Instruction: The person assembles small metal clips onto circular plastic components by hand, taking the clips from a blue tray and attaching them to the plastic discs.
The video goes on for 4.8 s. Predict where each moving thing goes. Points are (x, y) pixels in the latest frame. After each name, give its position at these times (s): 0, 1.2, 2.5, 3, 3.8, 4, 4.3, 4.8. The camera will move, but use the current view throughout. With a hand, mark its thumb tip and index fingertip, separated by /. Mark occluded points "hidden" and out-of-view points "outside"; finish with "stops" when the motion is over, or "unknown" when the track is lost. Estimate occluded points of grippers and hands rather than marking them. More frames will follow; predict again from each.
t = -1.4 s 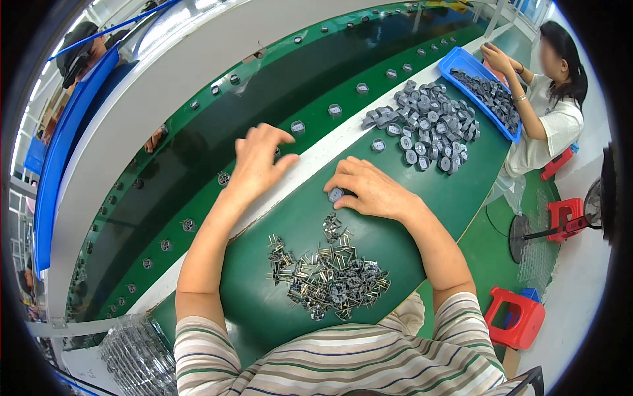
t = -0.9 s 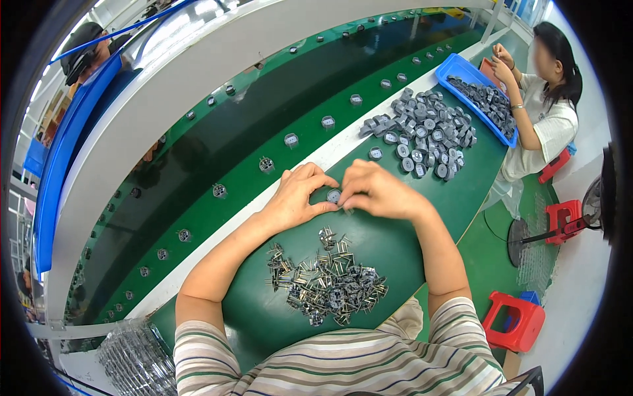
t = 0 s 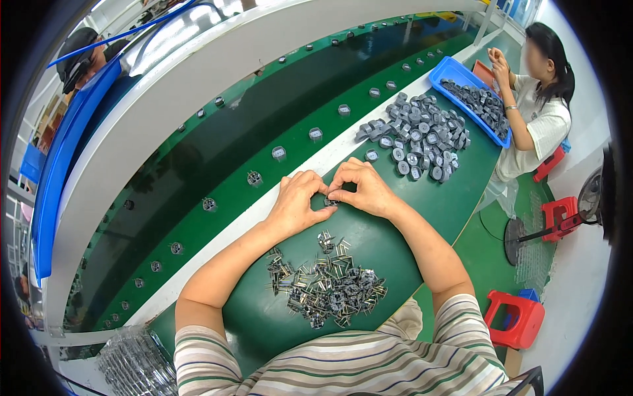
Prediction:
grey plastic disc: (329, 201) (245, 189) (187, 233) stops
grey plastic disc: (279, 153) (279, 153) (323, 199) (319, 200) (257, 203) (240, 204) (214, 205) (214, 205)
grey plastic disc: (315, 134) (315, 134) (315, 134) (315, 134) (315, 134) (270, 166) (313, 194) (318, 198)
metal pronged clip: hidden (343, 201) (325, 197) (320, 198) (252, 202) (236, 203) (214, 204) (214, 204)
left hand: (332, 212)/(326, 195) (246, 188)/(237, 167) (327, 213)/(318, 197) (325, 210)/(318, 195) (276, 174)/(267, 160) (282, 171)/(277, 159) (320, 203)/(319, 187) (330, 213)/(319, 194)
right hand: (333, 198)/(334, 192) (354, 202)/(358, 198) (328, 196)/(331, 192) (329, 196)/(330, 193) (343, 190)/(345, 187) (345, 187)/(349, 185) (342, 185)/(347, 182) (329, 195)/(332, 191)

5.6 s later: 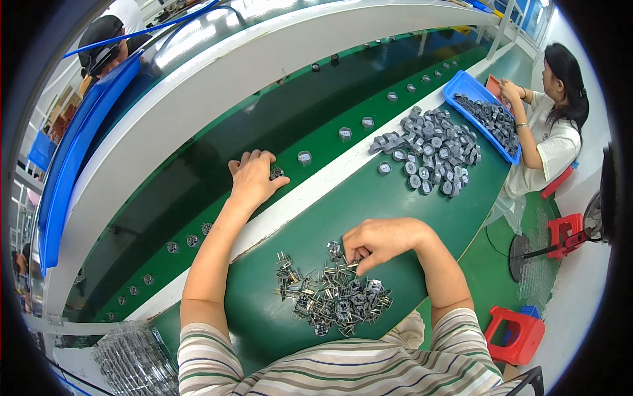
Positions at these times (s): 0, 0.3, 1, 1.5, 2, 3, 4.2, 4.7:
grey plastic disc: (276, 173) (263, 185) (225, 219) stops
grey plastic disc: (305, 157) (300, 163) (337, 199) (339, 201) (327, 187) (263, 194) stops
grey plastic disc: (345, 134) (345, 134) (345, 134) (345, 134) (345, 134) (346, 197) hidden (292, 177)
grey plastic disc: (368, 123) (368, 123) (368, 123) (368, 123) (368, 123) (368, 123) (329, 149) (349, 203)
metal pronged clip: (276, 172) (272, 175) (261, 186) (261, 186) (261, 186) (261, 186) hidden hidden
metal pronged clip: hidden hidden (358, 193) (341, 201) (330, 187) (280, 175) stops
metal pronged clip: hidden (349, 213) (353, 214) (353, 214) (353, 214) (348, 198) hidden (287, 169)
left hand: (286, 181)/(275, 167) (297, 174)/(300, 158) (339, 210)/(337, 190) (339, 212)/(336, 194) (327, 199)/(322, 184) (345, 209)/(338, 193) (327, 158)/(323, 139) (345, 209)/(338, 197)
right hand: (359, 273)/(352, 259) (356, 220)/(358, 217) (362, 197)/(367, 192) (342, 197)/(346, 192) (350, 200)/(351, 193) (350, 193)/(354, 190) (358, 209)/(362, 204) (355, 199)/(359, 194)

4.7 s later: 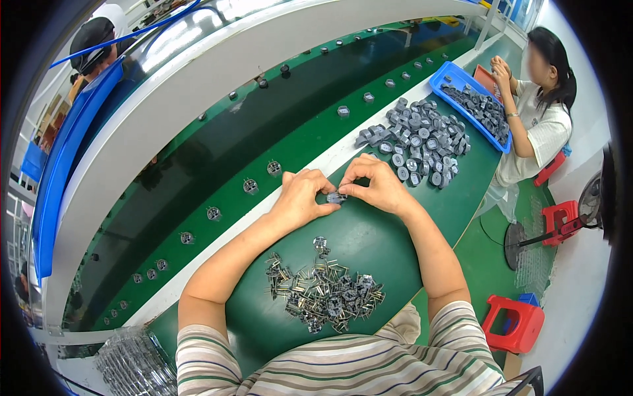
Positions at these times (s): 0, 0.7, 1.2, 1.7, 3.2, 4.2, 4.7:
grey plastic disc: (334, 198) (315, 174) (269, 188) (216, 205) stops
grey plastic disc: (371, 159) (371, 159) (371, 159) (369, 175) hidden (237, 185) (237, 185)
grey plastic disc: (343, 112) (343, 112) (343, 112) (343, 112) (343, 112) (328, 183) (336, 191)
metal pronged clip: (341, 196) (317, 173) (279, 179) (245, 185) stops
left hand: (333, 205)/(327, 192) (317, 182)/(313, 173) (294, 160)/(295, 144) (360, 182)/(364, 172) (294, 158)/(289, 141) (330, 194)/(326, 173) (337, 203)/(331, 186)
right hand: (343, 194)/(347, 189) (337, 215)/(337, 207) (328, 236)/(329, 226) (342, 229)/(343, 226) (336, 285)/(311, 263) (352, 182)/(353, 175) (352, 189)/(354, 181)

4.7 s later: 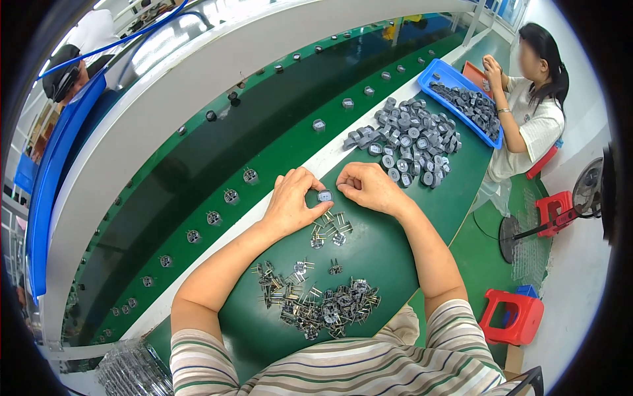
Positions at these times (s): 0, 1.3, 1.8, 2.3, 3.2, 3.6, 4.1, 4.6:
grey plastic disc: (324, 196) (319, 199) (312, 199) (263, 165) (256, 178) stops
grey plastic disc: (318, 126) (318, 126) (318, 126) (318, 126) (344, 182) (339, 187) (294, 154) (276, 163)
grey plastic disc: hidden hidden hidden hidden hidden (349, 143) (348, 145) (325, 180)
grey plastic disc: hidden hidden hidden hidden hidden (354, 136) (355, 136) (352, 175)
metal pronged clip: hidden hidden hidden (338, 210) (356, 186) (340, 187) (294, 153) (276, 162)
left hand: (326, 207)/(320, 190) (331, 208)/(322, 193) (331, 207)/(321, 192) (276, 171)/(268, 155) (333, 193)/(327, 176) (338, 197)/(328, 181) (297, 162)/(288, 151) (335, 191)/(329, 174)
right hand: (342, 193)/(343, 184) (332, 190)/(336, 187) (332, 191)/(335, 185) (344, 201)/(343, 196) (341, 187)/(339, 182) (339, 181)/(341, 177) (360, 157)/(349, 133) (356, 185)/(347, 164)

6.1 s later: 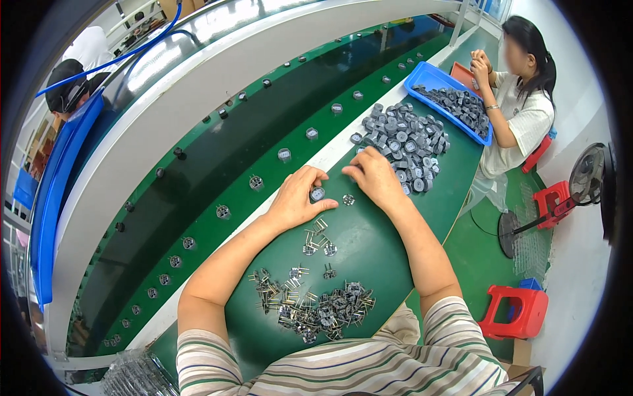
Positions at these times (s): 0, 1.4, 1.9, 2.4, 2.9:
grey plastic disc: (316, 194) (230, 206) stops
grey plastic disc: hidden (317, 196) (227, 213) (222, 216) (217, 220)
grey plastic disc: (284, 155) (284, 155) (284, 155) (258, 180) (322, 207)
left hand: (329, 203)/(325, 180) (325, 206)/(316, 191) (236, 218)/(224, 207) (267, 184)/(261, 167) (325, 213)/(314, 196)
right hand: (350, 171)/(355, 166) (330, 198)/(330, 188) (328, 203)/(332, 199) (329, 209)/(330, 203) (323, 197)/(325, 194)

